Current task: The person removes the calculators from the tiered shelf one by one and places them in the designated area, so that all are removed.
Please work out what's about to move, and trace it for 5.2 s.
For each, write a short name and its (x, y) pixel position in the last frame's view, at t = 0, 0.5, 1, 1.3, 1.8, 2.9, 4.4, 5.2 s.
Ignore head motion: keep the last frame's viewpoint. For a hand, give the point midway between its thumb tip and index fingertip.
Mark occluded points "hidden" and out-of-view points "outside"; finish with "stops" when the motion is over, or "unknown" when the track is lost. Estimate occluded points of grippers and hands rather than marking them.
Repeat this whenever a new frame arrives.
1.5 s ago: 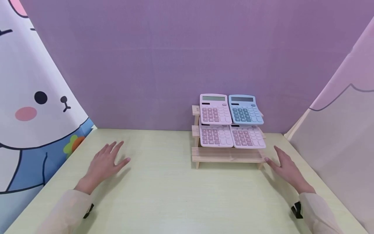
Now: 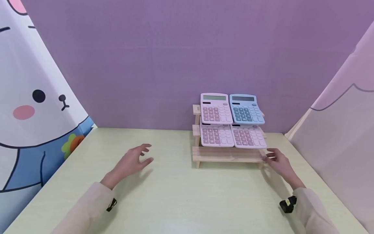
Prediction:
left hand: (151, 153) (161, 152) (171, 153) (177, 154) (187, 152) (194, 151) stops

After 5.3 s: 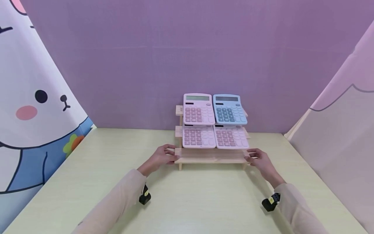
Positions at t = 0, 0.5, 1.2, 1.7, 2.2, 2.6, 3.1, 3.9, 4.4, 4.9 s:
right hand: (245, 154) (245, 154) (245, 155) (246, 154) (245, 154) (245, 154) (246, 155) (256, 143) (255, 134) (249, 126)

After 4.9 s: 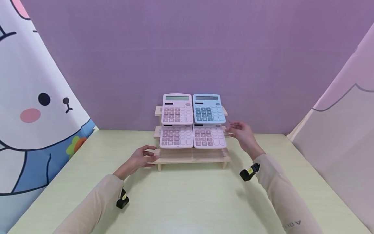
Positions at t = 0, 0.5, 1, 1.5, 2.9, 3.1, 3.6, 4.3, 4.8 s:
blue calculator: (209, 109) (209, 109) (209, 109) (208, 109) (209, 108) (211, 107) (216, 108) (226, 110) (236, 111)
right hand: (228, 125) (223, 121) (222, 119) (222, 119) (223, 119) (224, 118) (229, 119) (240, 122) (250, 123)

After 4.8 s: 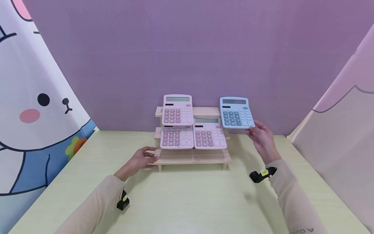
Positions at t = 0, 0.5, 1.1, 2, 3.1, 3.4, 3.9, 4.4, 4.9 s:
blue calculator: (236, 112) (245, 115) (247, 124) (243, 138) (242, 143) stops
right hand: (250, 124) (259, 127) (261, 134) (257, 148) (255, 151) (255, 152) stops

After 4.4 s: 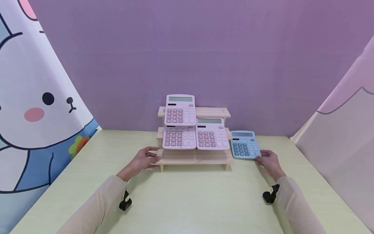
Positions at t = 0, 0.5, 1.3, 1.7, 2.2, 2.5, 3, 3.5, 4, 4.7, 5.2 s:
right hand: (258, 155) (258, 156) (258, 156) (258, 156) (259, 156) (261, 154) (260, 151) (254, 148) (247, 144) (238, 137) (231, 133)

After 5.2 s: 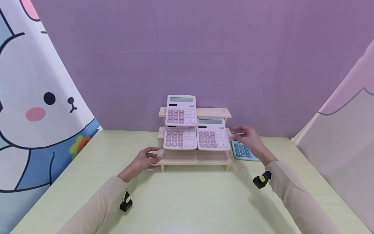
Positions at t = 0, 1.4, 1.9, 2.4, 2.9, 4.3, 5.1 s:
right hand: (232, 133) (201, 127) (194, 123) (193, 121) stops

